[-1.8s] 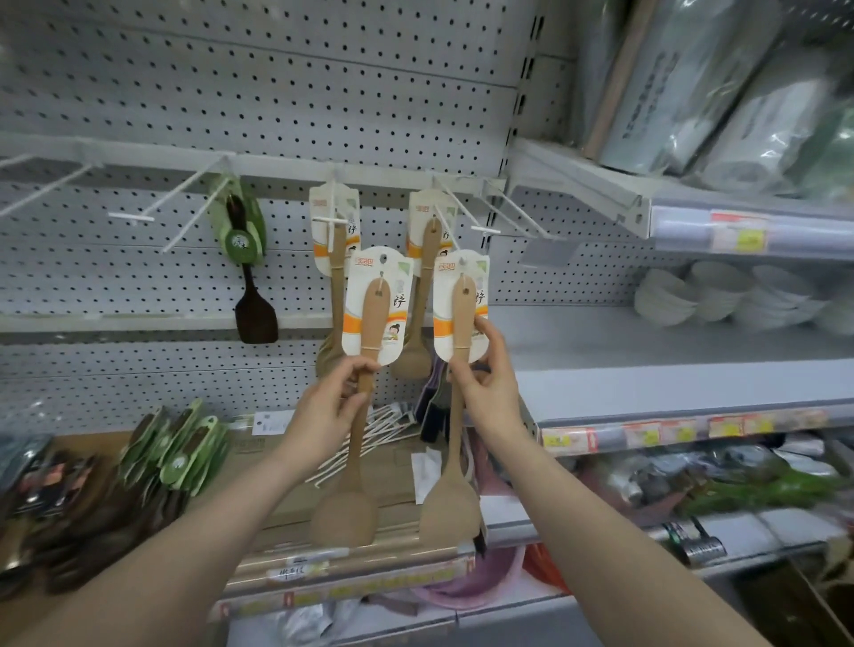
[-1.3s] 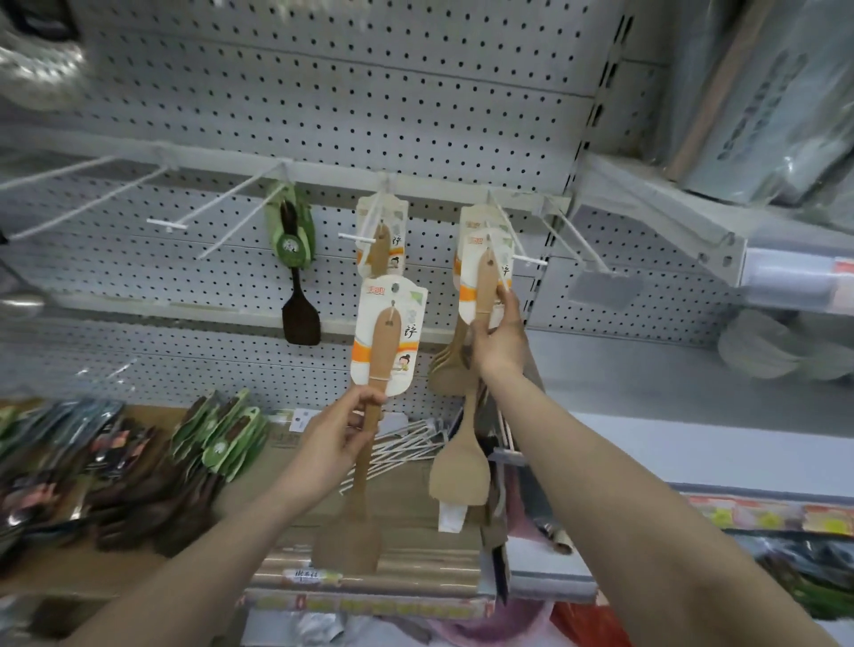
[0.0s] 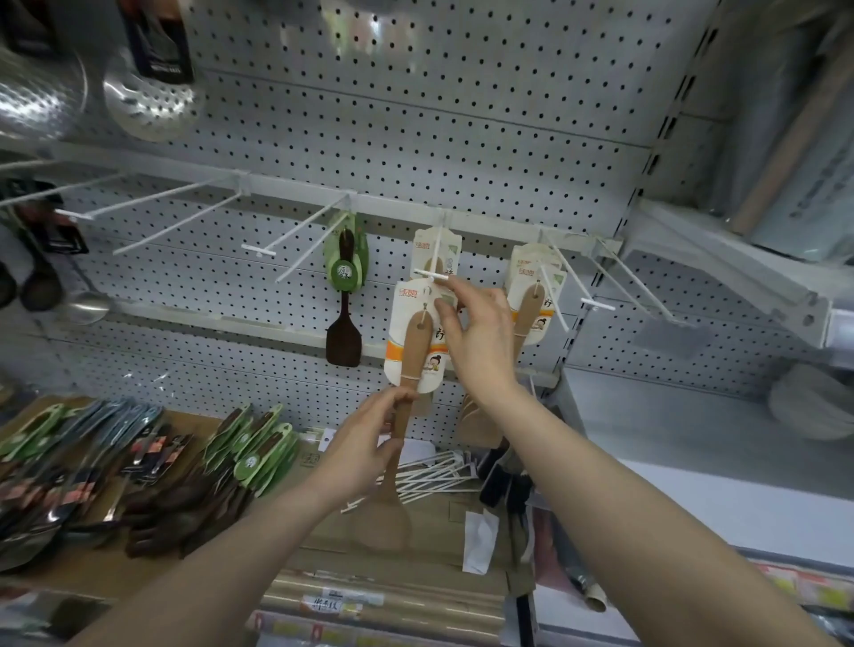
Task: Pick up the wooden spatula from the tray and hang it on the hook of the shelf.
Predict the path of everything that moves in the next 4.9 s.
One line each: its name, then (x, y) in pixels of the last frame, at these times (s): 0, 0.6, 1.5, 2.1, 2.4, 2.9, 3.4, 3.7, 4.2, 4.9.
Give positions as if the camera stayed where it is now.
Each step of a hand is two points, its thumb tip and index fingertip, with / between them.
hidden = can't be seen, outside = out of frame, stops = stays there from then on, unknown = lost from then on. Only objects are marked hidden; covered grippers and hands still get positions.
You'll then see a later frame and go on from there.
wooden spatula with card label: (402, 416) (418, 360) (404, 346) stops
left hand: (400, 439)/(421, 398) (417, 397)/(429, 342) outside unknown
right hand: (444, 300)/(439, 275) (449, 264)/(446, 245) (18, 434)/(41, 379) outside outside outside outside outside outside outside

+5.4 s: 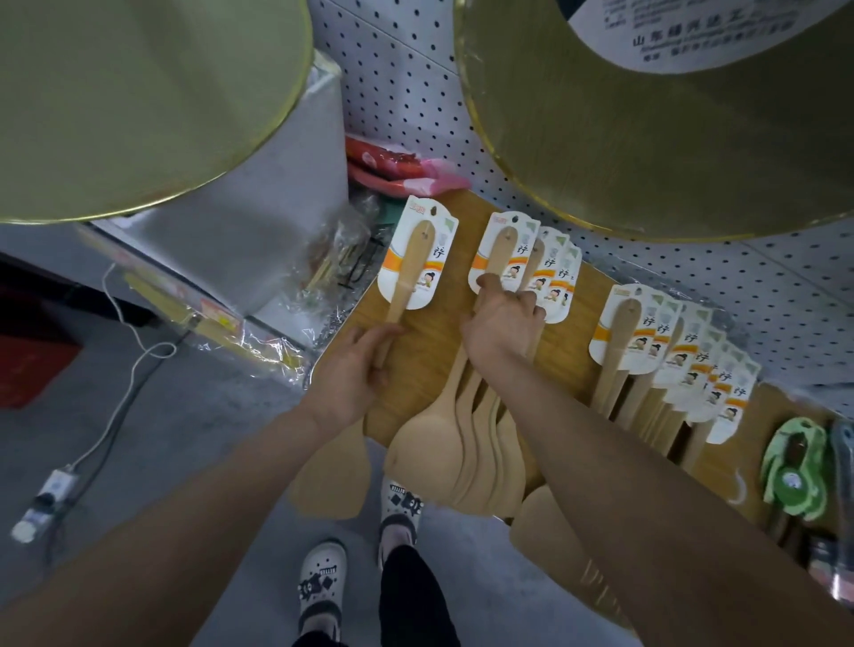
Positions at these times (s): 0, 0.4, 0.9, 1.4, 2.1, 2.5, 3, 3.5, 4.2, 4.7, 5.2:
wooden spatula with card label: (378, 360) (365, 405) outside outside hidden hidden outside outside outside outside outside
wooden spatula with card label: (460, 358) (489, 431) outside outside hidden hidden hidden hidden hidden outside outside
left hand: (378, 375)/(400, 328) (361, 415)/(401, 371) outside outside unknown
right hand: (476, 313)/(483, 282) (501, 398)/(509, 345) outside unknown

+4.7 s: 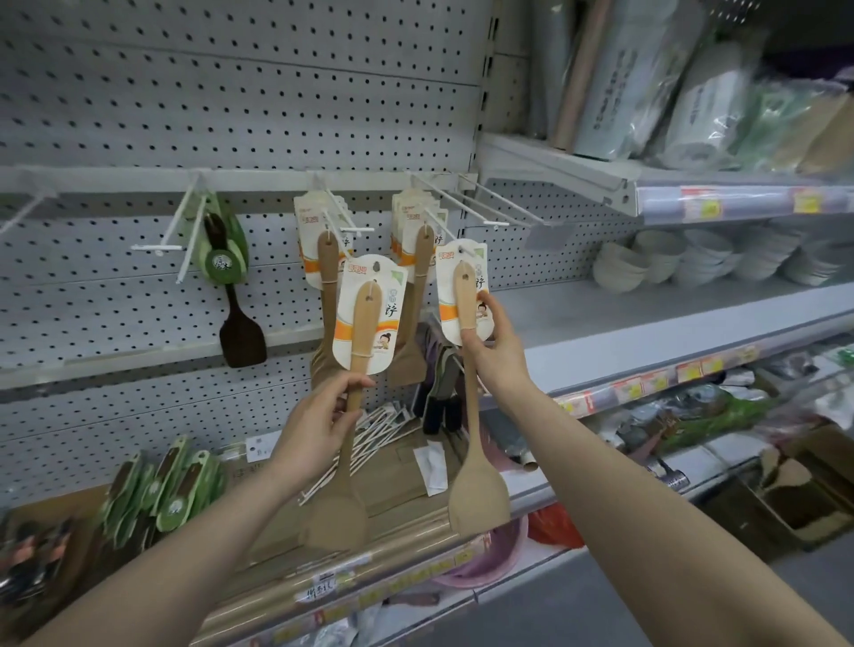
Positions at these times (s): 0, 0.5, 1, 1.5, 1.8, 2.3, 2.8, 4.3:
wooden spatula with card label: (352, 404) (344, 401) (352, 416) (355, 402) (351, 382) (340, 335) (341, 327) hidden
wooden spatula with card label: (471, 387) (444, 339) (438, 272) (438, 272) (438, 272) (438, 272) (438, 272) hidden
left hand: (361, 413)/(374, 386) (350, 415)/(363, 388) (356, 436)/(372, 406) (353, 415)/(370, 384) (354, 406)/(365, 358) (334, 378)/(343, 325) (297, 397)/(291, 352) unknown
right hand: (465, 327)/(479, 293) (440, 281)/(453, 258) (398, 279)/(384, 272) (372, 262)/(358, 243) (362, 248)/(351, 228) (346, 225)/(335, 212) (340, 304)/(328, 287) unknown

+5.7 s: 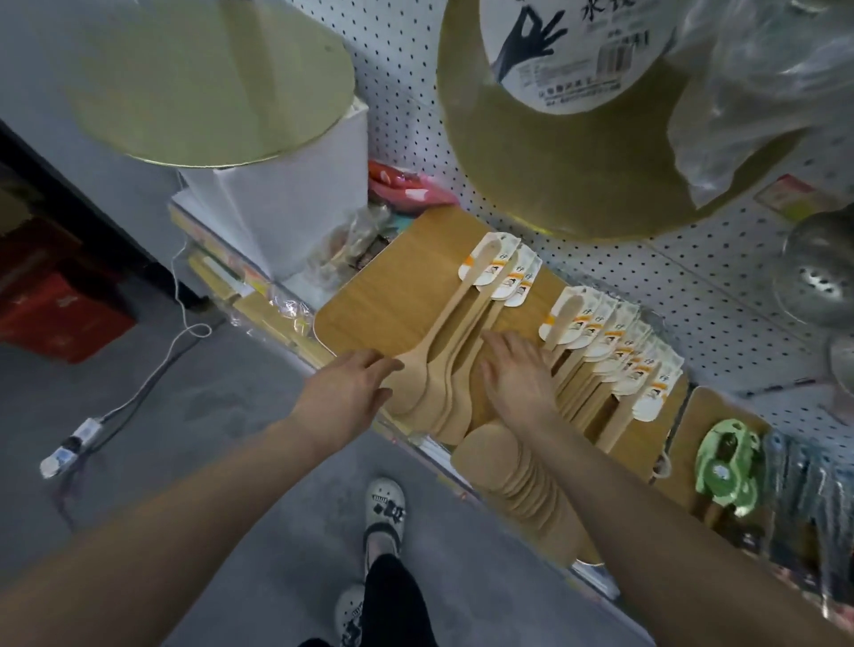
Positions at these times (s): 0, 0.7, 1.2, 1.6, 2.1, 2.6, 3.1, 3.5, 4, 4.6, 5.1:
wooden spatula with card label: (442, 321) (436, 319) (381, 320) (354, 333) (323, 441) outside outside hidden hidden hidden hidden
wooden spatula with card label: (460, 330) (460, 330) (463, 334) (467, 345) (505, 488) outside outside hidden hidden hidden outside
left hand: (388, 386)/(399, 360) (440, 316)/(457, 296) (373, 332)/(399, 307) (354, 338)/(376, 317) (333, 429)/(366, 422) outside outside unknown
right hand: (487, 358)/(487, 334) (492, 334)/(495, 316) (474, 298)/(487, 282) (472, 314)/(492, 285) (520, 458)/(609, 403) outside unknown

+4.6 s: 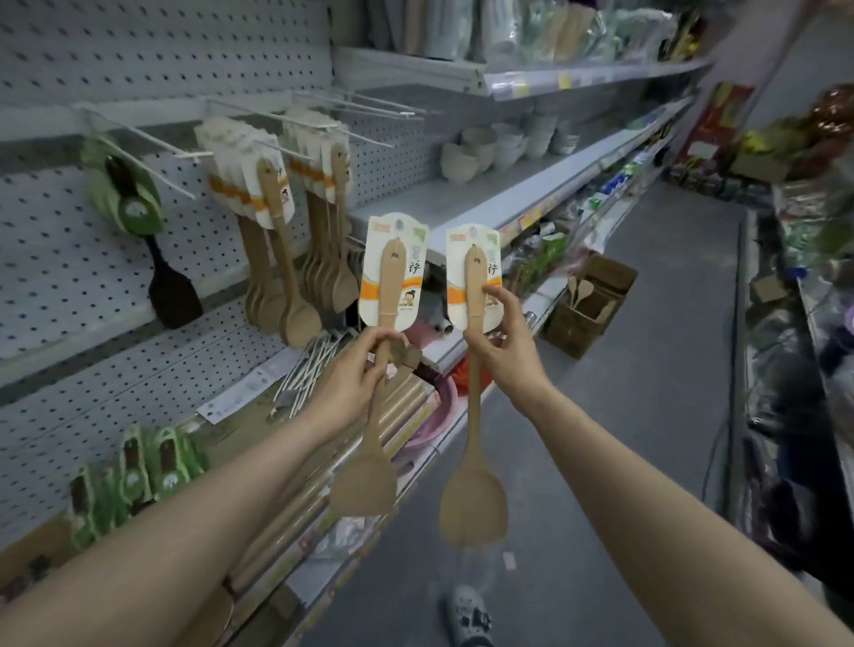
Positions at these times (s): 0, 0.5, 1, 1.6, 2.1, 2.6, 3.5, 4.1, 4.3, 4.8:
wooden spatula with card label: (380, 365) (394, 284) (390, 274) (363, 277) (379, 253) (367, 244) (330, 233) (304, 268) hidden hidden
wooden spatula with card label: (474, 383) (424, 283) (402, 281) (358, 259) (330, 199) (330, 199) (330, 199) (330, 199) hidden hidden
left hand: (382, 367)/(403, 339) (375, 308)/(388, 275) (362, 302)/(374, 271) (341, 313)/(346, 283) (347, 301)/(356, 272) (336, 294)/(349, 257) (311, 302)/(302, 262) outside unknown
right hand: (467, 328)/(482, 288) (426, 229)/(428, 192) (407, 225)/(407, 190) (365, 206)/(371, 178) (343, 171)/(331, 162) (330, 165)/(316, 150) (312, 183)/(298, 157) (118, 412)/(80, 373) outside unknown

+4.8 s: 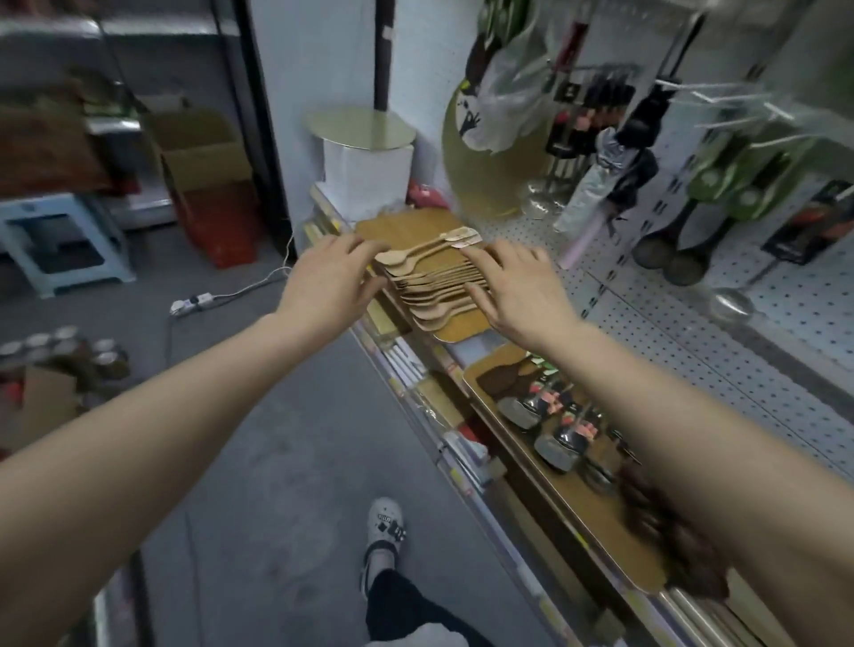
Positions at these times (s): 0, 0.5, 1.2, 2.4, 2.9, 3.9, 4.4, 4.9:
wooden spatula with card label: (423, 247) (423, 247) (423, 247) (415, 245) (389, 235) (395, 205) (491, 304) (750, 632)
wooden spatula with card label: (427, 253) (427, 253) (427, 253) (427, 253) (429, 242) (424, 218) (517, 369) outside
left hand: (384, 279)/(382, 245) (323, 205)/(322, 186) (349, 197)/(356, 191) (413, 240)/(426, 237) (382, 232)/(401, 226) (392, 204)/(407, 192) (490, 309)/(510, 297) (735, 638)/outside
right hand: (470, 284)/(472, 250) (381, 200)/(382, 183) (394, 213)/(403, 207) (447, 245)/(453, 242) (435, 233)/(448, 224) (454, 209)/(471, 188) (558, 370)/(587, 336) outside

